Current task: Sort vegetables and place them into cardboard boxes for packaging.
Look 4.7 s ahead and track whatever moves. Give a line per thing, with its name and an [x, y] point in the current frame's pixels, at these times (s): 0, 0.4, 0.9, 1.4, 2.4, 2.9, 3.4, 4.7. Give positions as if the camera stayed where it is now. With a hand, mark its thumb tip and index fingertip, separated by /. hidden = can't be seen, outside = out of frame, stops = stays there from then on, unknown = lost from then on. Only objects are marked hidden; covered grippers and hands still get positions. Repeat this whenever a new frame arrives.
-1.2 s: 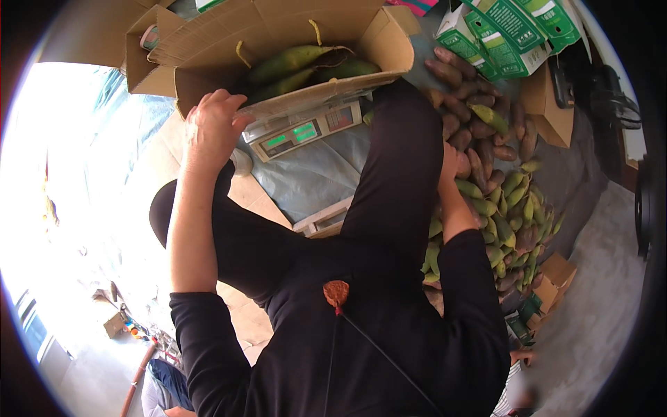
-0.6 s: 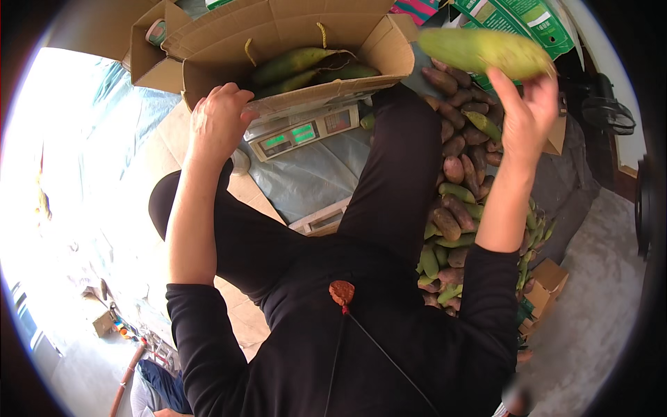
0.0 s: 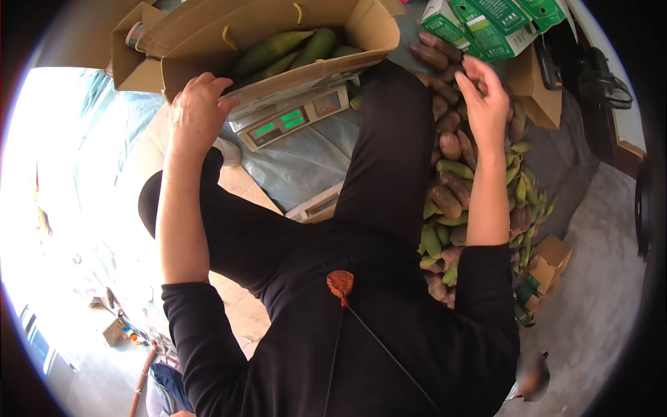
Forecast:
long green radish with pale tip: hidden hidden hidden hidden [421, 5] [253, 75] stops
left hand: [229, 102]/[227, 83] [222, 99]/[223, 79] [227, 98]/[228, 78] [225, 101]/[223, 80] [223, 108]/[222, 87] [224, 102]/[220, 82] [225, 101]/[223, 81] [214, 103]/[213, 83]
right hand: [457, 77]/[466, 61] [469, 155]/[475, 147] [420, 219]/[418, 201] [413, 217]/[408, 202] [481, 18]/[487, 3] [456, 46]/[456, 40] [457, 126]/[456, 124] [431, 109]/[432, 104]

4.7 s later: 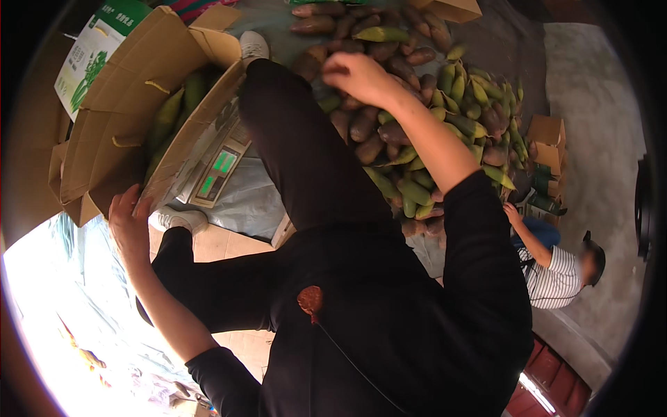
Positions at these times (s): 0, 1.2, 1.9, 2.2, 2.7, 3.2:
tapered green radish with long root: hidden hidden outside [166, 75] [159, 133] [159, 133]
left hand: [145, 201]/[136, 186] [156, 194]/[145, 179] [151, 196]/[141, 182] [152, 198]/[139, 186] [126, 193]/[116, 189] [98, 202]/[91, 211]
right hand: [330, 80]/[330, 74] [401, 145]/[404, 146] outside outside [238, 8]/[252, 11] [231, 37]/[267, 35]

